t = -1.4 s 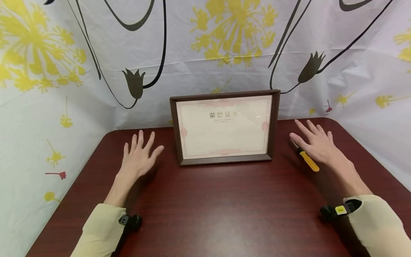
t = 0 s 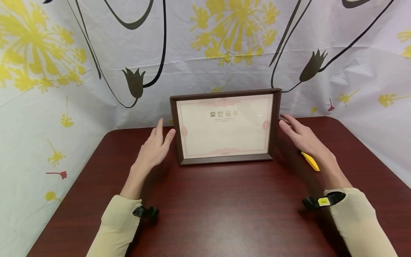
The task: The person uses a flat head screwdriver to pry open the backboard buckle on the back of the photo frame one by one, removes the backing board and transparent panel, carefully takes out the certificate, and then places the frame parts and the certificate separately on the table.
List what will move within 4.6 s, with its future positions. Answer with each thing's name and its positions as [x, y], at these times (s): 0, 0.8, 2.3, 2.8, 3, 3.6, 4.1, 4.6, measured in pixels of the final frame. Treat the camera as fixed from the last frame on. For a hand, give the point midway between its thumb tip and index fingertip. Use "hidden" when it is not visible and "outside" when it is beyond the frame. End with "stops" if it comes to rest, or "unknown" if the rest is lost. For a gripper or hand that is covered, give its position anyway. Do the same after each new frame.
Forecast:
brown wooden photo frame: [226, 128] [226, 127] [228, 127] [228, 127] [228, 127] [228, 130] [229, 133] [232, 142]
left hand: [171, 124] [184, 126] [181, 128] [173, 122] [176, 122] [182, 129] [179, 139] [182, 145]
right hand: [285, 119] [271, 123] [275, 128] [280, 123] [280, 124] [280, 128] [278, 132] [281, 139]

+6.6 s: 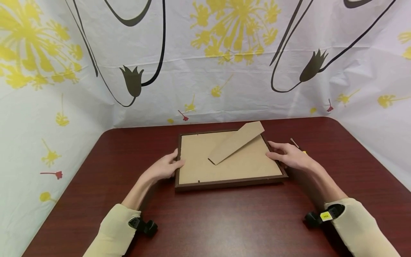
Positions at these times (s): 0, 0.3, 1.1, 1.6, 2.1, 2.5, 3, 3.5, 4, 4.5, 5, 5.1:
right hand: [271, 147] [271, 149] [274, 150] [277, 145] [269, 138] [254, 143] [249, 151] [248, 150] [253, 146] [255, 144] [269, 143] [273, 145]

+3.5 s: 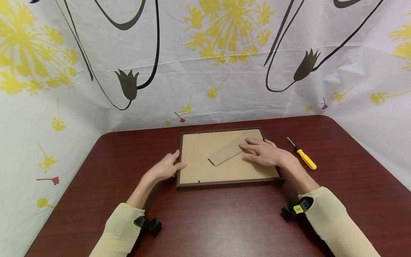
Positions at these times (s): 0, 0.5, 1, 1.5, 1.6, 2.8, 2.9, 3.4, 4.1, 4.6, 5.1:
left hand: [185, 156] [185, 157] [185, 156] [185, 154] [185, 153] [187, 162] [187, 161] [187, 162] [183, 159] [179, 153] [178, 162]
right hand: [245, 150] [249, 145] [251, 144] [265, 143] [269, 144] [272, 147] [274, 150] [277, 153] [278, 149] [280, 150] [278, 142]

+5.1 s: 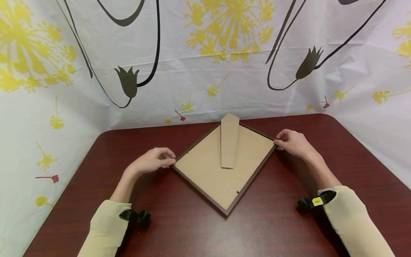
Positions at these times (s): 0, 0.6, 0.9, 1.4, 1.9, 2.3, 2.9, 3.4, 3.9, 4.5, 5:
yellow-handled flat head screwdriver: [306, 156] [306, 156] [306, 156] [306, 156] [306, 156] [306, 156] [306, 156] [306, 156] [306, 156] [304, 152] [297, 144]
left hand: [178, 161] [182, 159] [186, 170] [190, 166] [193, 166] [196, 169] [197, 160] [197, 158] [197, 159] stops
right hand: [279, 141] [270, 153] [267, 149] [263, 159] [260, 157] [260, 157] [266, 156] [295, 144] [304, 148] [303, 151] [296, 143]

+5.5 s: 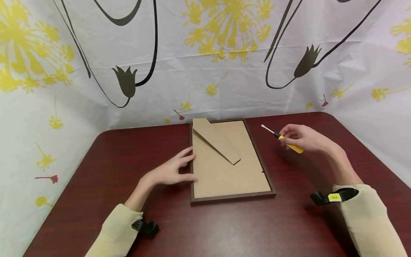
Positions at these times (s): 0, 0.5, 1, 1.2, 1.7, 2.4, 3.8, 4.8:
yellow-handled flat head screwdriver: [283, 139] [260, 140] [243, 148] [236, 153] [222, 162] [211, 167] [202, 163] [197, 162]
right hand: [284, 141] [265, 143] [249, 151] [243, 154] [230, 163] [220, 169] [208, 166] [199, 165]

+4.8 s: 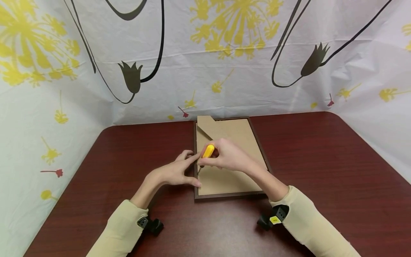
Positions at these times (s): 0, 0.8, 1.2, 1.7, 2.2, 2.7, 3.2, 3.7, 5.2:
yellow-handled flat head screwdriver: [205, 159] [196, 157] [193, 157] [189, 156] [201, 154] [220, 145] [244, 138] [261, 139] [280, 175]
right hand: [204, 163] [197, 161] [195, 160] [191, 161] [201, 160] [220, 145] [246, 136] [264, 134] [277, 167]

